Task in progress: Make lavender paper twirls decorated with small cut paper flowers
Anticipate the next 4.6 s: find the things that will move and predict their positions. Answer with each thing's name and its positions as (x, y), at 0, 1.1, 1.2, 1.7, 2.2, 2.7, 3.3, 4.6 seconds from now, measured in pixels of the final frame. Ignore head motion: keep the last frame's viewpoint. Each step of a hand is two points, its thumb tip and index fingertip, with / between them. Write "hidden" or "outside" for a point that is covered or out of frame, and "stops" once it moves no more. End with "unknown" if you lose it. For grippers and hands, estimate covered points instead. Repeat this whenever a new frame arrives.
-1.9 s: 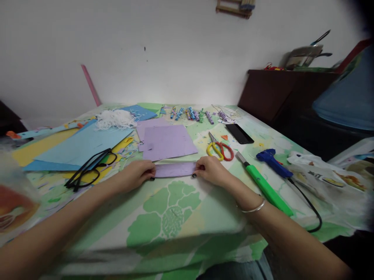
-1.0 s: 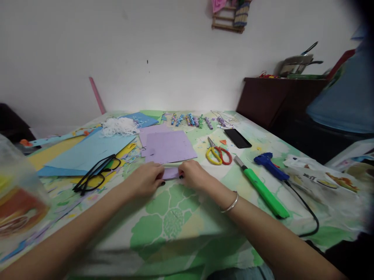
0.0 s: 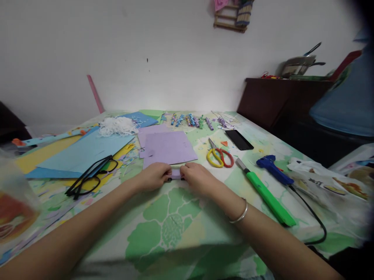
small lavender paper strip: (176, 173) (174, 172) (175, 172) (175, 170) (174, 169) (179, 149) (183, 155) (177, 150)
left hand: (168, 177)/(167, 180) (167, 170)/(174, 172) (167, 170)/(173, 172) (167, 173)/(174, 173) (166, 170)/(172, 168) (179, 140)/(176, 128) (191, 121)/(187, 139) (160, 110)/(164, 135)
right hand: (187, 178)/(182, 177) (183, 172)/(180, 176) (183, 170)/(180, 176) (180, 170)/(180, 175) (181, 170)/(182, 172) (186, 158)/(182, 158) (185, 162)/(178, 161) (181, 161)/(180, 161)

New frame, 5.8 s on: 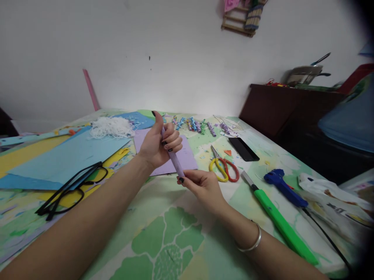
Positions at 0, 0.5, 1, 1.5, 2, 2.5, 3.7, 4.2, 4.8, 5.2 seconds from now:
small lavender paper strip: (173, 156) (174, 152) (185, 153) (192, 202) (192, 218) (195, 222) hidden (193, 219) (194, 220) (196, 222)
large lavender paper sheet: (165, 154) (165, 154) (165, 154) (165, 154) (165, 154) (165, 154) (156, 152) (140, 209) (145, 227) (138, 224)
left hand: (156, 104)/(163, 138) (164, 105)/(183, 128) (191, 147)/(188, 144) (199, 185)/(190, 178) (181, 199)/(184, 182) (185, 214)/(186, 185) (146, 170)/(155, 171) (115, 263)/(155, 247) outside/(164, 268) (187, 247)/(184, 195)
right hand: (180, 179)/(176, 180) (182, 178)/(179, 179) (186, 173)/(188, 168) (192, 189)/(194, 175) (195, 208)/(197, 201) (196, 230)/(183, 200) unknown

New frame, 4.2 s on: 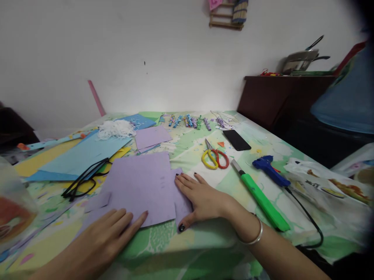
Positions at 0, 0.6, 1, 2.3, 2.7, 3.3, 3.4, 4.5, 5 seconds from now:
small lavender paper strip: (183, 198) (185, 199) (185, 200) (182, 200) (183, 199) (186, 200) (186, 199) (182, 185) (181, 186)
large lavender paper sheet: (137, 189) (141, 202) (138, 202) (134, 195) (139, 194) (142, 195) (143, 195) (143, 181) (139, 182)
left hand: (121, 229)/(149, 215) (135, 253)/(158, 231) (179, 221)/(178, 181) (153, 237)/(171, 200) (159, 231)/(177, 200) (168, 241)/(182, 200) (169, 240)/(183, 199) (171, 215)/(178, 184) (171, 215)/(177, 185)
right hand: (178, 230)/(174, 179) (184, 235)/(171, 183) (181, 236)/(175, 179) (188, 237)/(175, 184) (187, 239)/(175, 183) (188, 237)/(177, 182) (187, 237)/(177, 182) (186, 213)/(179, 174) (186, 215)/(177, 177)

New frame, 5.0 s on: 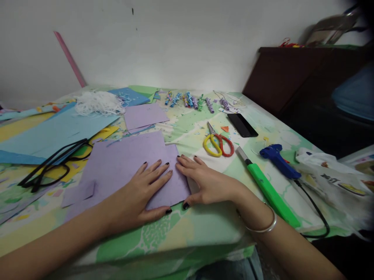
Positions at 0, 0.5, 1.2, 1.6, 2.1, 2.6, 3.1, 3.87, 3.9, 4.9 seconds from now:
large lavender paper sheet: (127, 170) (126, 168) (126, 168) (126, 169) (127, 169) (127, 170) (134, 164) stops
left hand: (167, 206)/(174, 173) (154, 195)/(171, 177) (162, 206)/(171, 180) (164, 206)/(171, 180) (166, 206)/(171, 178) (166, 199)/(173, 177) (165, 191)/(169, 158) stops
right hand: (185, 206)/(175, 164) (184, 206)/(171, 181) (189, 203)/(171, 184) (196, 195)/(171, 179) (195, 196)/(170, 174) (192, 199)/(169, 175) (189, 201)/(170, 176) (188, 202)/(171, 177) (187, 201)/(171, 177) (242, 107)/(245, 104)

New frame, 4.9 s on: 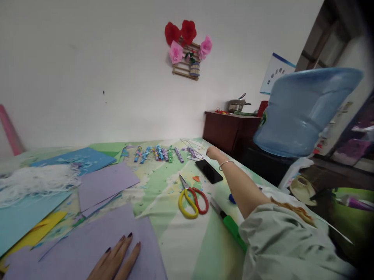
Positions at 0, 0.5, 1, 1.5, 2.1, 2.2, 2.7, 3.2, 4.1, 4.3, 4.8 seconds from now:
small lavender paper strip: (149, 250) (149, 250) (149, 250) (149, 250) (149, 250) (149, 250) (149, 250) (149, 250) (149, 250) (149, 250) (153, 261)
white marker with purple tip: hidden hidden (192, 150) (150, 211) (151, 247) (152, 245) (181, 196) (186, 190) (186, 193) (168, 209) (160, 232)
small white marker cap: hidden hidden hidden (134, 236) (123, 272) (123, 272) (134, 260) (165, 203) stops
right hand: (204, 156)/(206, 153) (198, 156)/(201, 154) (187, 159)/(188, 158) (138, 230)/(139, 225) (139, 232)/(151, 256) (137, 235)/(152, 259) (178, 184)/(181, 195) (180, 184)/(177, 189) (176, 185)/(168, 190) (157, 211)/(153, 217) outside/(152, 255)

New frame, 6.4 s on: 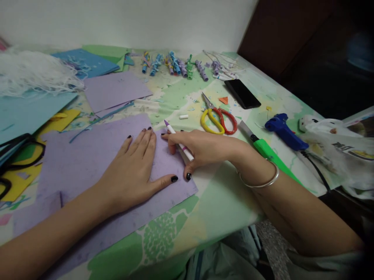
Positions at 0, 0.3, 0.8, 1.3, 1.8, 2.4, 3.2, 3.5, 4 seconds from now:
white marker with purple tip: (179, 141) (180, 141) (180, 141) (180, 141) (180, 142) (179, 141) (176, 117) stops
right hand: (183, 176)/(172, 155) (184, 178)/(172, 154) (184, 178)/(172, 155) (184, 177)/(173, 155) (185, 179)/(167, 153) (182, 174)/(164, 150) (154, 121)/(164, 121) (155, 121)/(169, 125) (156, 122)/(169, 125)

